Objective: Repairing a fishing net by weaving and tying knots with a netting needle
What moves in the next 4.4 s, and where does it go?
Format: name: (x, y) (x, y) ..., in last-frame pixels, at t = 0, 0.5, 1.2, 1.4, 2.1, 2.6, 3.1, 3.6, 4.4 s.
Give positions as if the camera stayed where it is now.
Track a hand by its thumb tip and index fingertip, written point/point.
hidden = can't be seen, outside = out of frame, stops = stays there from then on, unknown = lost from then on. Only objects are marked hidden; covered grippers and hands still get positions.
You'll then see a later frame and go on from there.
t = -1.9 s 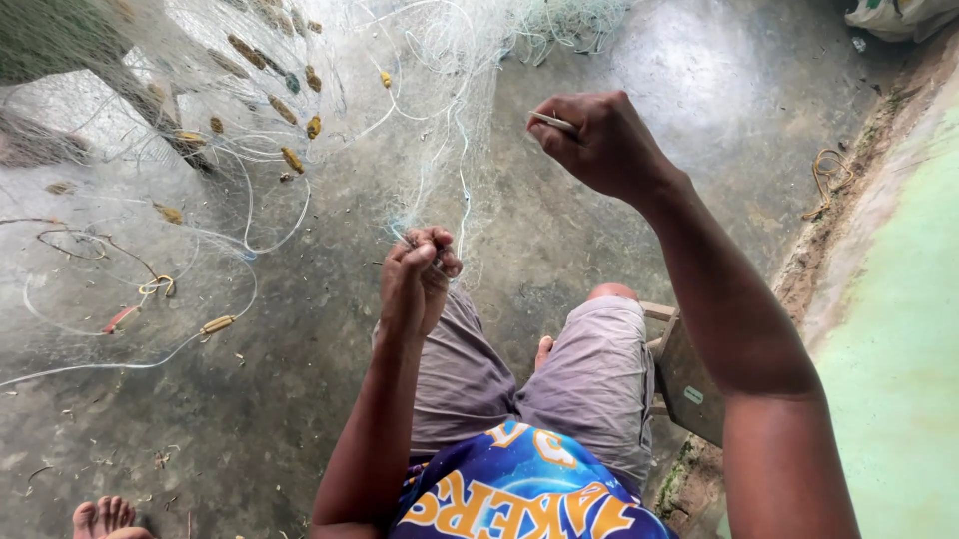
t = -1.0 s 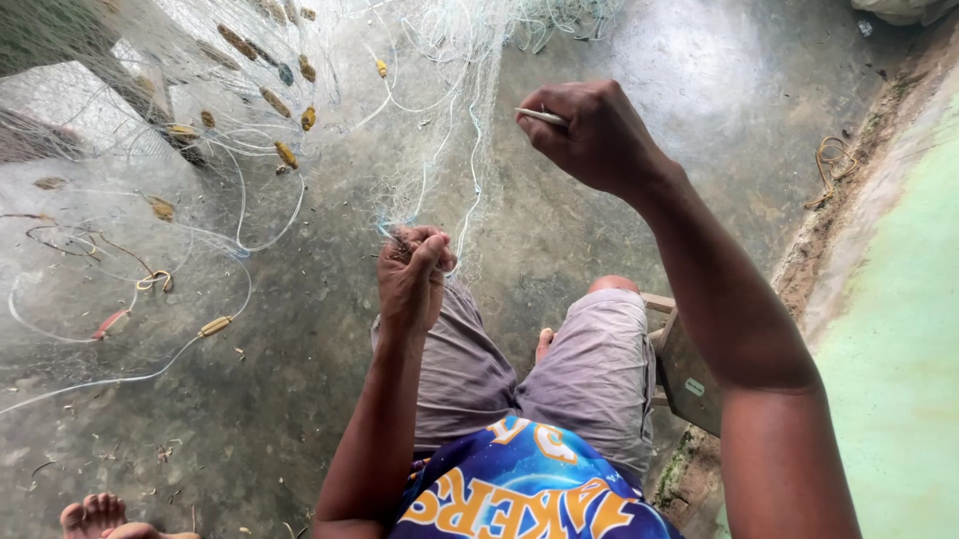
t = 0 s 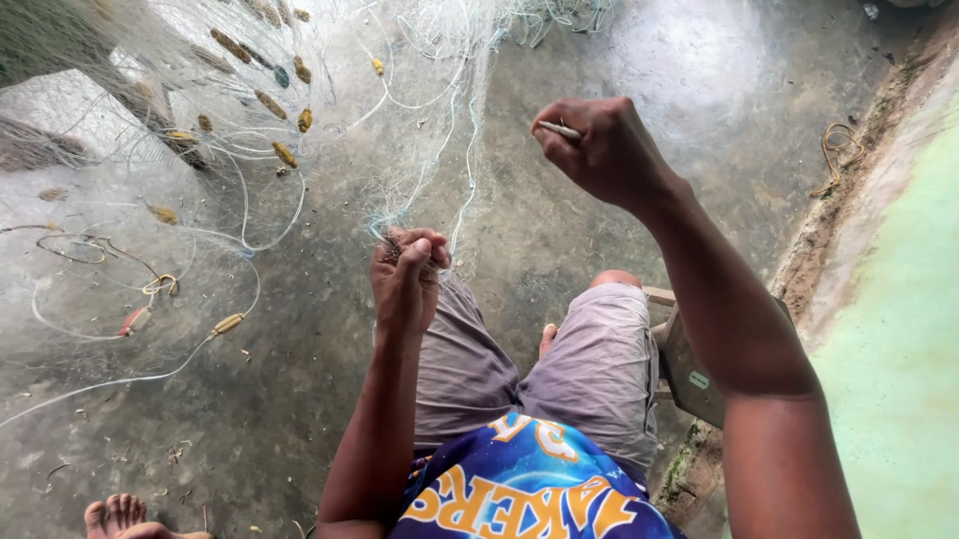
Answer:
white netting needle: (560, 130) (600, 215) (405, 377) (464, 310) (459, 226) (459, 251) (478, 246) (499, 239) (471, 248)
translucent fishing net: (442, 127) (432, 126) (467, 128) (459, 126) (438, 126) (463, 126) (458, 116) (444, 122) (466, 127)
left hand: (427, 240)/(426, 241) (418, 245)/(418, 257) (443, 263)/(438, 264) (421, 252)/(421, 258) (404, 255)/(408, 262) (414, 253)/(426, 254) (420, 246)/(426, 250) (422, 245)/(425, 251) (431, 248)/(441, 249)
right hand: (540, 132)/(537, 136) (549, 226)/(533, 225) (404, 361)/(389, 336) (466, 325)/(454, 280) (464, 231)/(475, 215) (454, 259)/(462, 244) (454, 301)/(452, 276) (512, 262)/(507, 237) (477, 258)/(473, 238)

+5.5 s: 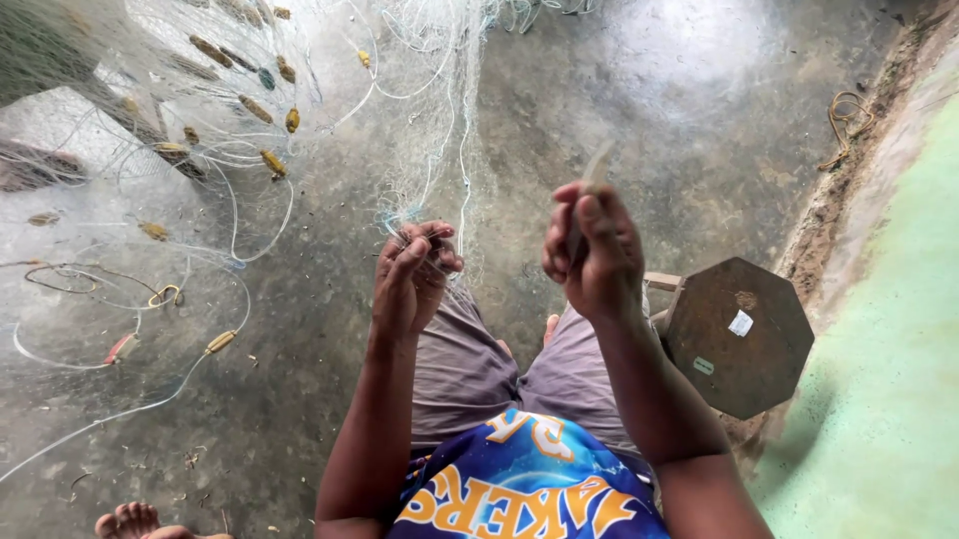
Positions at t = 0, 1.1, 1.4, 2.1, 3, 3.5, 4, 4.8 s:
white netting needle: (593, 172) (497, 158) (518, 129) (519, 139) (566, 142) (611, 148) (646, 255) (501, 341)
translucent fishing net: (439, 120) (441, 128) (441, 131) (430, 134) (439, 126) (451, 124) (443, 122) (460, 131)
left hand: (419, 244)/(422, 245) (413, 254)/(423, 244) (436, 258)/(427, 249) (450, 254)/(427, 246) (459, 257)/(427, 257) (470, 253)/(451, 257) (458, 247)/(430, 253) (466, 246)/(447, 248)
right hand: (592, 203)/(566, 197) (486, 168)/(488, 167) (501, 131)/(502, 129) (516, 139)/(510, 134) (578, 117)/(571, 124) (588, 149)/(588, 151) (593, 276)/(585, 273) (483, 344)/(475, 335)

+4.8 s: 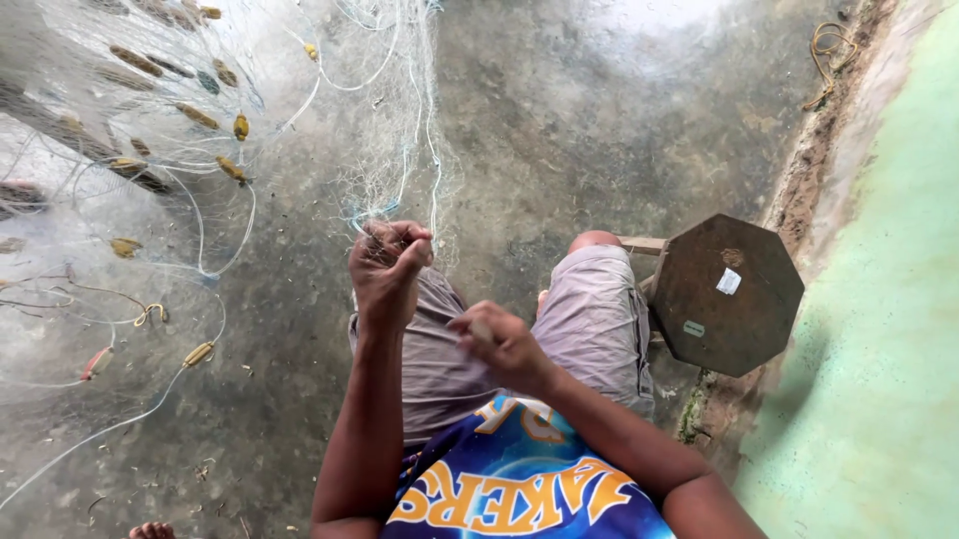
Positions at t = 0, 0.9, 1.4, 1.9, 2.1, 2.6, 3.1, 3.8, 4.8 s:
white netting needle: (481, 331) (511, 286) (568, 367) (632, 458) stops
translucent fishing net: (408, 117) (523, 145) (554, 143) (462, 115) (440, 104) (426, 98) (432, 99) (418, 114) (414, 127)
small razor blade: (694, 328) (694, 328) (694, 328) (675, 334) (668, 337) (608, 246) (484, 220) (476, 225) (467, 224)
left hand: (432, 238)/(412, 242) (475, 255)/(421, 252) (461, 234)/(435, 219) (445, 226)/(429, 233) (458, 222)/(446, 221) (473, 222)/(453, 231) (480, 225)/(458, 231) (475, 232)/(445, 243) (465, 240)/(437, 253)
right hand: (461, 337)/(452, 329) (481, 297)/(482, 282) (607, 301)/(608, 295) (661, 341)/(680, 324) (670, 341)/(673, 334) (611, 249)/(606, 245) (494, 224)/(492, 213) (484, 228)/(481, 219) (472, 221)/(463, 223)

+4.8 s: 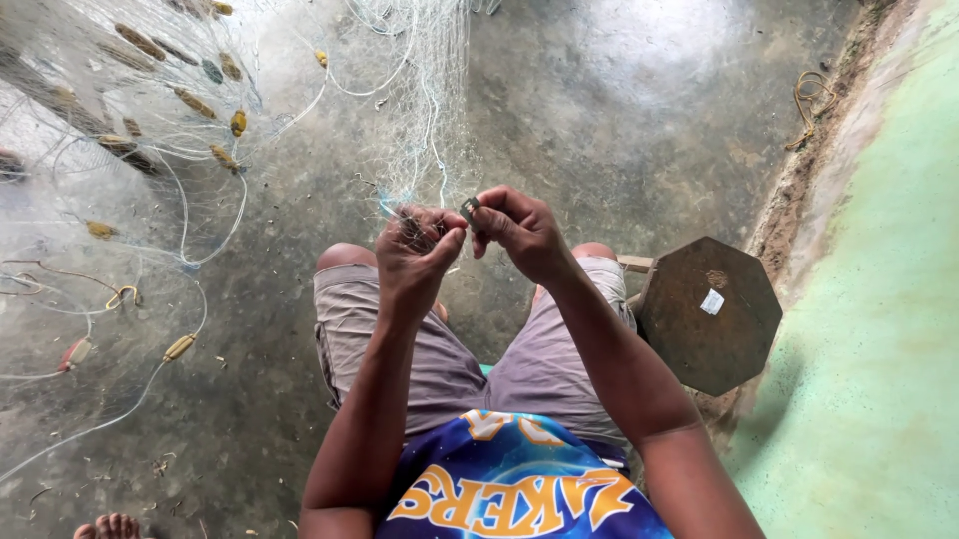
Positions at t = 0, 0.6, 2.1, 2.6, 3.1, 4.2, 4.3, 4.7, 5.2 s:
white netting needle: (611, 463) (611, 463) (611, 463) (588, 273) (628, 250) (672, 220) (676, 231) (670, 275) (533, 189)
translucent fishing net: (427, 112) (423, 117) (498, 153) (495, 198) (440, 114) (398, 67) (386, 71) (362, 66) (382, 54)
small razor blade: (470, 211) (466, 208) (679, 309) stops
left hand: (466, 228)/(438, 238) (463, 226)/(446, 238) (464, 232)/(441, 224) (370, 203)/(343, 179) (387, 179)/(360, 186) (372, 183)/(344, 185) (375, 187)/(349, 190) (367, 186)/(354, 195) (381, 192)/(372, 208)
right hand: (475, 210)/(466, 212) (474, 208)/(465, 212) (607, 298)/(603, 275) (575, 289)/(562, 295) (628, 276)/(618, 264) (661, 220)/(662, 203) (684, 228)/(688, 199) (641, 288)/(620, 273) (503, 198)/(505, 190)

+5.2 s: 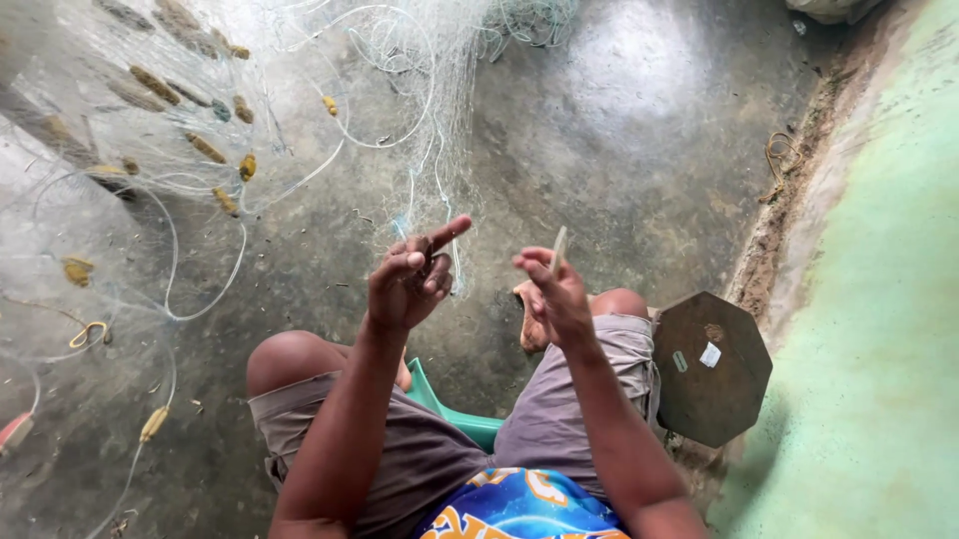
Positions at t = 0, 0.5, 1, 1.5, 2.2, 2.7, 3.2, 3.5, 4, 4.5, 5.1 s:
white netting needle: (557, 252) (603, 237) (641, 236) (646, 227) (624, 230) (605, 228) (560, 210) (535, 199) (535, 181) (554, 159) (656, 162)
translucent fishing net: (432, 127) (492, 125) (520, 128) (526, 129) (509, 122) (499, 122) (481, 111) (474, 112) (473, 113) (472, 115) (442, 116)
left hand: (421, 259)/(408, 273) (472, 236)/(453, 246) (503, 219)/(492, 214) (489, 199)/(491, 206) (485, 209)/(483, 214) (495, 230)/(489, 237) (469, 221)/(464, 234) (465, 225)/(461, 236) (456, 228)/(451, 239) (459, 229)/(452, 238) (427, 220)/(429, 229)
right hand: (532, 261)/(531, 252) (568, 256)/(563, 251) (592, 259)/(588, 257) (595, 252)/(592, 251) (575, 251)/(571, 249) (564, 242)/(559, 234) (520, 258)/(518, 249) (490, 248)/(497, 246) (489, 233)/(490, 231) (488, 220)/(503, 200) (645, 204)/(625, 190)

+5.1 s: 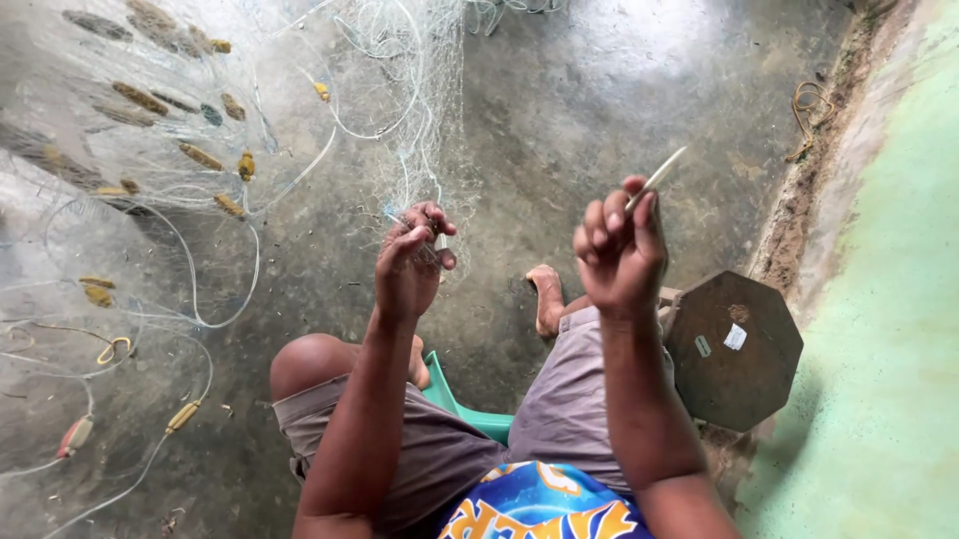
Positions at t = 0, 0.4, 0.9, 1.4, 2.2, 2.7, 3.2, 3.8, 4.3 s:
white netting needle: (653, 180) (549, 296) (442, 355) (484, 233) (460, 242) (571, 225) (626, 254) (564, 248) (585, 259)
translucent fishing net: (427, 117) (428, 129) (428, 128) (427, 123) (430, 116) (424, 119) (424, 120) (414, 126) (407, 124)
left hand: (421, 230)/(424, 238) (436, 245)/(421, 237) (454, 256)/(432, 244) (449, 248)/(429, 239) (452, 247)/(439, 235) (456, 233)/(435, 229) (450, 231)/(429, 229) (445, 232)/(426, 228) (418, 234)/(413, 231)
right hand: (652, 198)/(629, 185) (534, 313)/(531, 304) (446, 360)/(436, 333) (498, 241)/(490, 233) (461, 256)/(466, 227) (587, 220)/(558, 194) (596, 253)/(561, 225) (531, 262)/(520, 259) (552, 262)/(542, 258)

